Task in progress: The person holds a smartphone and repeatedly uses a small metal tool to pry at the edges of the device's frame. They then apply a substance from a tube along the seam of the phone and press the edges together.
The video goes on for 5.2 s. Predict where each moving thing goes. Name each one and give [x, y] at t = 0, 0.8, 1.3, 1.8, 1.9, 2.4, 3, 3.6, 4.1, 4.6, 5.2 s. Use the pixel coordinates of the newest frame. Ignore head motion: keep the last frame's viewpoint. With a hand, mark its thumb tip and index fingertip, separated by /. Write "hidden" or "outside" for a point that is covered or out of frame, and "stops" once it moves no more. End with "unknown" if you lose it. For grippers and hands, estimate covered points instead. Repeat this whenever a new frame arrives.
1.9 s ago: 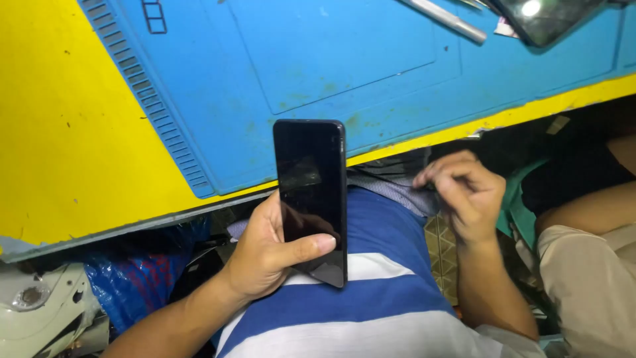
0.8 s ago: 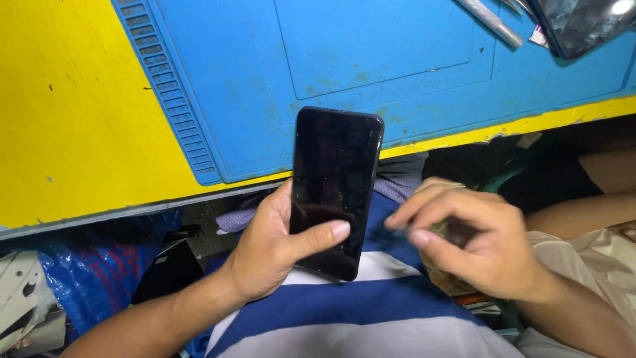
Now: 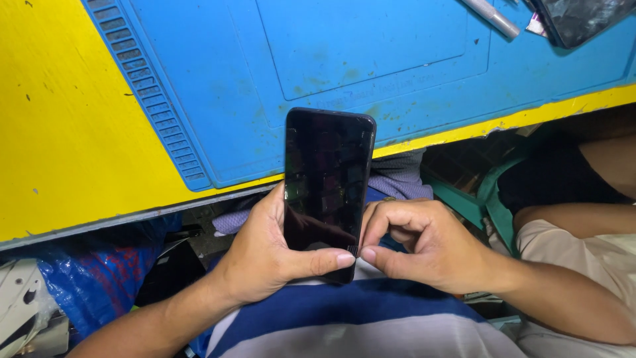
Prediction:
black smartphone with red tab: [325, 192] [321, 200] [308, 209] [282, 205] [300, 209] [318, 238] [327, 185] [337, 203] [345, 200] [360, 198] [364, 200]
left hand: [349, 257]/[333, 197] [325, 211]/[333, 195] [300, 211]/[316, 234] [274, 202]/[307, 197] [291, 210]/[307, 214] [292, 231]/[301, 218] [332, 183]/[327, 125] [359, 224]/[351, 161] [369, 226]/[347, 184] [382, 224]/[365, 159] [390, 235]/[374, 175]
right hand: [361, 254]/[370, 257] [357, 260]/[355, 264] [315, 266]/[329, 264] [286, 235]/[318, 219] [324, 193]/[329, 191] [366, 220]/[351, 172] [466, 238]/[437, 240] [476, 136]/[481, 109] [486, 129]/[486, 139] [473, 152]/[467, 155] [457, 181]/[452, 186]

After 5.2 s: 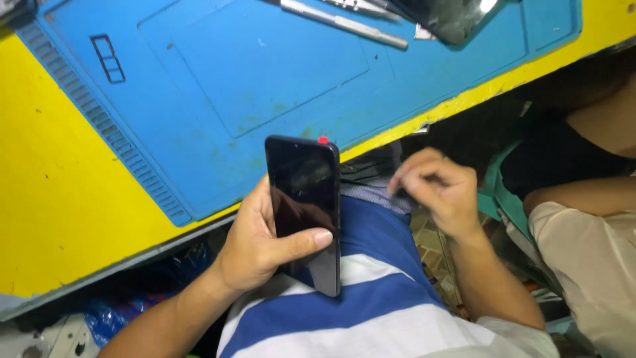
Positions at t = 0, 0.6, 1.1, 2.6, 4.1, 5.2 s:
black smartphone with red tab: [304, 211] [302, 221] [301, 221] [305, 227] [306, 210] [304, 208]
left hand: [328, 237]/[314, 188] [319, 246]/[315, 191] [320, 248]/[312, 192] [316, 256]/[315, 202] [328, 255]/[321, 215] [319, 251]/[313, 208]
right hand: [405, 180]/[403, 185] [337, 255]/[341, 255] [336, 253]/[337, 251] [422, 187]/[434, 198] [418, 155]/[416, 155] [339, 260]/[341, 264]

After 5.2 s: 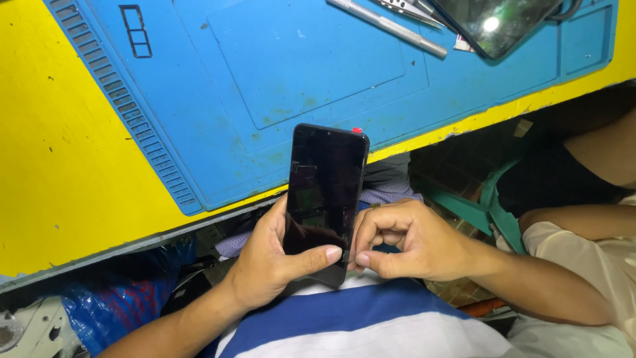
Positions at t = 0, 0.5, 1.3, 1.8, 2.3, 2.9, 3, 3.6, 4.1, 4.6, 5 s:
black smartphone with red tab: [324, 204] [323, 202] [310, 210] [308, 217] [324, 205] [325, 202] [326, 203] [331, 194] [329, 192] [328, 186] [327, 184]
left hand: [338, 250]/[331, 205] [342, 253]/[333, 205] [307, 260]/[334, 226] [301, 270]/[320, 234] [335, 272]/[332, 283] [338, 260]/[342, 274] [343, 260]/[347, 268] [350, 251]/[349, 260] [348, 252]/[345, 255] [348, 260]/[340, 215] [344, 264]/[340, 197]
right hand: [357, 260]/[358, 265] [354, 257]/[359, 260] [315, 262]/[327, 253] [324, 226]/[349, 221] [429, 152]/[438, 128] [429, 149]/[448, 120] [434, 151]/[443, 127] [444, 152]/[442, 154] [433, 160]/[432, 160] [430, 146]/[420, 151] [398, 156]/[400, 155]

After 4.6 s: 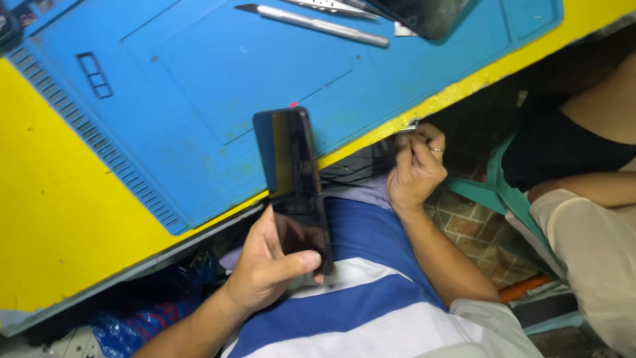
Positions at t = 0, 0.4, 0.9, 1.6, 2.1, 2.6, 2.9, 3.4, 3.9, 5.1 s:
black smartphone with red tab: [294, 191] [294, 189] [298, 184] [298, 183] [299, 182] [294, 187] [285, 190] [262, 193] [303, 184] [270, 218]
left hand: [319, 259]/[312, 217] [317, 264]/[312, 199] [308, 234]/[308, 211] [305, 260]/[303, 199] [309, 254]/[301, 204] [292, 238]/[302, 208] [281, 239]/[303, 194] [254, 241]/[285, 221] [255, 228]/[301, 225] [265, 203]/[265, 173]
right hand: [404, 134]/[396, 142] [377, 149]/[379, 148] [356, 255]/[357, 255] [331, 264]/[335, 264] [329, 265]/[335, 265] [321, 265]/[325, 264] [306, 270]/[307, 266] [273, 288]/[277, 235] [317, 194]/[309, 147] [423, 135]/[439, 119]

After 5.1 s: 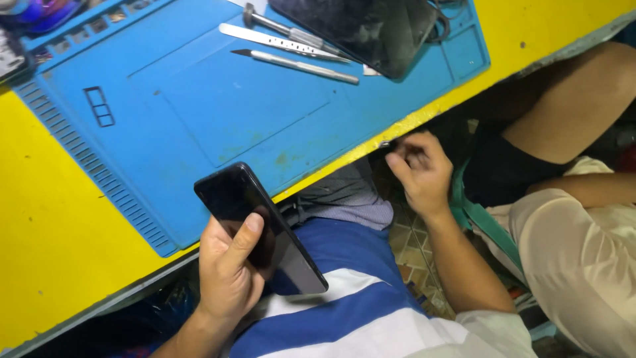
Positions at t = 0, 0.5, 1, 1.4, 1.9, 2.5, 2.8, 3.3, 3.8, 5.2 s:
black smartphone with red tab: [260, 231] [281, 232] [285, 232] [290, 232] [293, 236] [285, 245] [286, 245] [290, 254] [302, 272] [288, 228]
left hand: [256, 216]/[254, 190] [285, 218]/[278, 199] [290, 219]/[283, 194] [298, 217]/[288, 191] [312, 227]/[301, 195] [303, 238]/[299, 207] [310, 246]/[296, 210] [307, 247]/[304, 214] [300, 246]/[318, 224] [300, 237]/[294, 209]
right hand: [391, 155]/[403, 141] [379, 142]/[382, 131] [385, 153]/[384, 159] [380, 157]/[374, 163] [359, 189]/[358, 193] [323, 249]/[328, 249] [321, 248]/[325, 247] [321, 252]/[320, 249] [301, 227]/[330, 228] [384, 159]/[382, 164]

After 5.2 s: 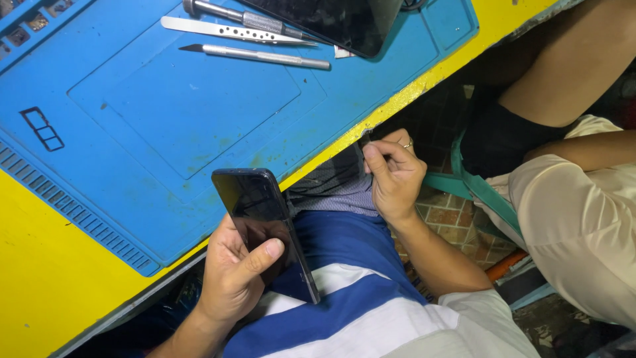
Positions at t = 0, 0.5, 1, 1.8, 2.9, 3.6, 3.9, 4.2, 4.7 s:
black smartphone with red tab: [265, 235] [266, 239] [258, 239] [203, 262] [183, 296] [183, 258] [101, 236] [143, 289] [259, 308]
left hand: [277, 245]/[272, 213] [276, 247]/[273, 212] [278, 260]/[264, 209] [224, 293]/[203, 230] [211, 321]/[193, 246] [182, 276]/[194, 238] [92, 240]/[81, 202] [166, 354]/[205, 295] [253, 344]/[249, 276]
right hand: [366, 146]/[364, 151] [362, 139]/[354, 150] [332, 220]/[332, 224] [246, 288]/[254, 282] [206, 325]/[214, 319] [185, 248]/[202, 222] [233, 207]/[194, 223] [205, 276]/[204, 249] [276, 311]/[275, 306]

